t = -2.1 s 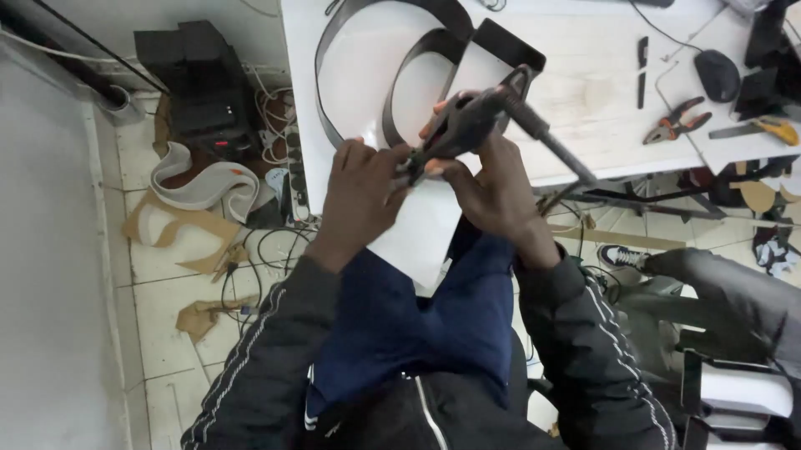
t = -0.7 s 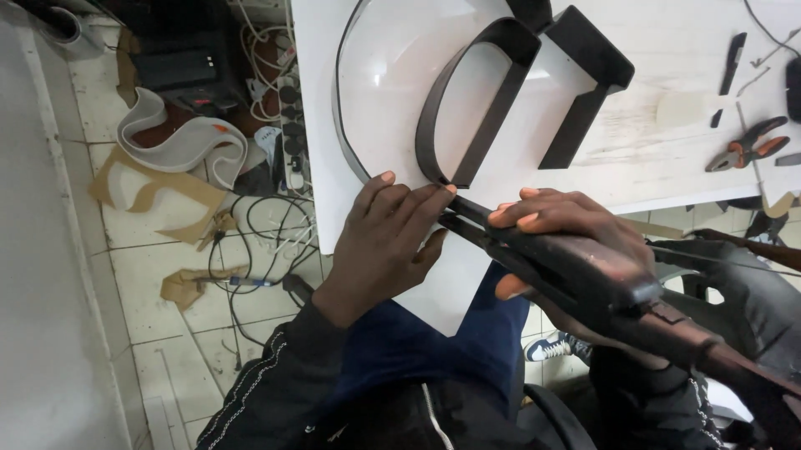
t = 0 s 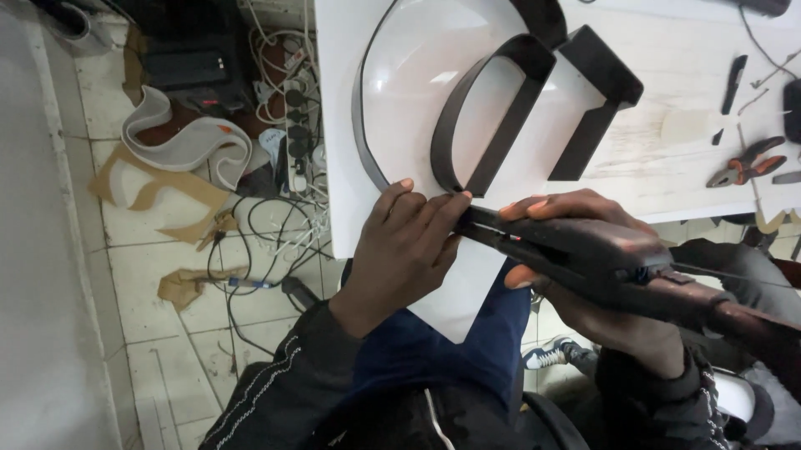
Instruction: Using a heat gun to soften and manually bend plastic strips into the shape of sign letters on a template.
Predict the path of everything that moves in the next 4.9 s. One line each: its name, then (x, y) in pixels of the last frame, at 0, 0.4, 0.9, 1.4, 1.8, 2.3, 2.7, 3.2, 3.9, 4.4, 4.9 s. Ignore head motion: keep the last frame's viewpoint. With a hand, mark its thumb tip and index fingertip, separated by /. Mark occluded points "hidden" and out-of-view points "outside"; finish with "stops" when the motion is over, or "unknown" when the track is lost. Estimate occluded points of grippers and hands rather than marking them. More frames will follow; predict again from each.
black corded heat-bending tongs: (591, 259) (589, 260) (580, 258) (593, 263) (591, 258) (585, 254) (593, 263) (590, 264) (589, 264) (577, 259) (575, 267)
left hand: (455, 230)/(465, 195) (454, 228)/(465, 194) (457, 235)/(465, 201) (456, 238)/(467, 204) (455, 240)/(468, 204) (459, 240)/(472, 207) (452, 239)/(473, 209) (437, 239)/(464, 197) (452, 238)/(459, 204) (454, 240)/(464, 211) (442, 232)/(447, 213)
right hand: (514, 276)/(535, 216) (511, 275)/(533, 221) (501, 284)/(513, 234) (518, 298)/(537, 271) (521, 295)/(552, 260) (521, 289)/(555, 253) (526, 298)/(560, 264) (529, 297)/(556, 278) (530, 300)/(561, 270) (525, 297)/(580, 238) (543, 317)/(568, 256)

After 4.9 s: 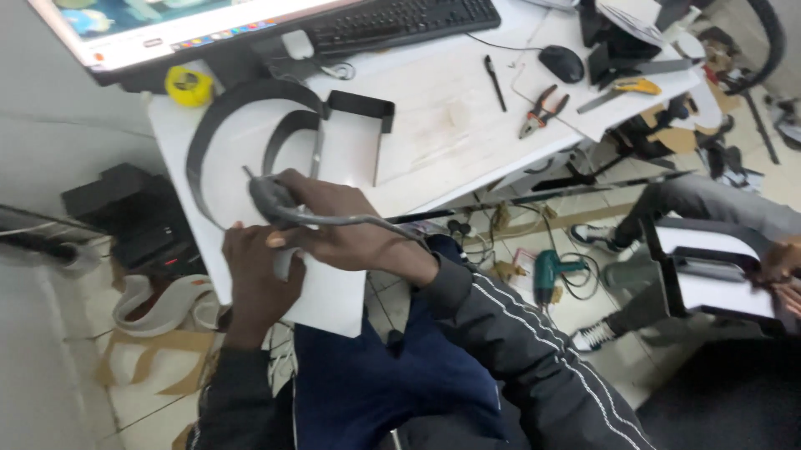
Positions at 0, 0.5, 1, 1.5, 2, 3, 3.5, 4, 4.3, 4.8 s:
left hand: (296, 251)/(287, 234) (294, 252)/(285, 232) (294, 254)/(281, 231) (300, 253)/(287, 238) (297, 248)/(286, 234) (305, 247)/(290, 233) (305, 246)/(287, 231) (302, 248)/(286, 221) (301, 247)/(282, 217) (293, 254)/(281, 216)
right hand: (267, 239)/(274, 199) (270, 236)/(273, 198) (269, 240)/(275, 191) (271, 239)/(273, 197) (267, 235)/(269, 195) (276, 238)/(276, 202) (269, 236)/(267, 199) (267, 232)/(266, 194) (265, 231)/(263, 192) (258, 236)/(256, 204)

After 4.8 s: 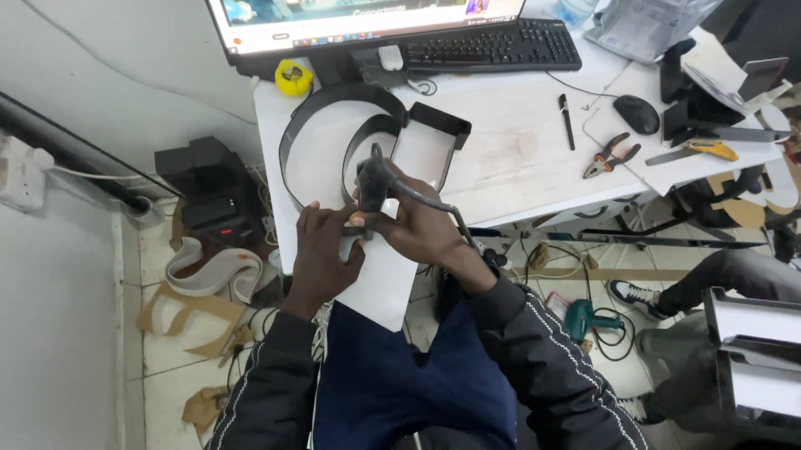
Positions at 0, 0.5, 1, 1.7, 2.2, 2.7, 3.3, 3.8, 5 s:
left hand: (358, 243)/(357, 207) (348, 244)/(344, 194) (352, 239)/(338, 193) (354, 239)/(345, 195) (357, 242)/(352, 201) (355, 238)/(358, 213) (355, 240)/(356, 211) (352, 239)/(356, 209) (357, 238)/(354, 221)

